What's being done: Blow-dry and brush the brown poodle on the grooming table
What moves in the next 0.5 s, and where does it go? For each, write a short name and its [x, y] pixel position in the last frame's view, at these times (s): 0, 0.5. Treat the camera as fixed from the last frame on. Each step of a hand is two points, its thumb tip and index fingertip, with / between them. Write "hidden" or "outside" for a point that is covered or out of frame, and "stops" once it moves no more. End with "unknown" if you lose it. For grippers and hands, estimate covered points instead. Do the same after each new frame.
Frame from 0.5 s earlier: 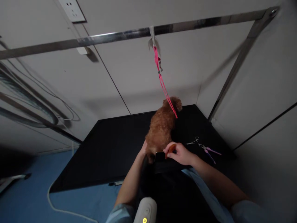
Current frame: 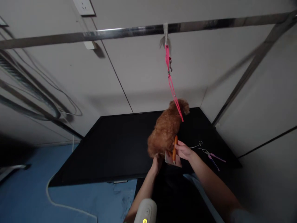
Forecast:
slicker brush with orange wooden handle: [174, 155] [148, 154]
right hand: [173, 147]/[172, 146] [157, 154]/[157, 151]

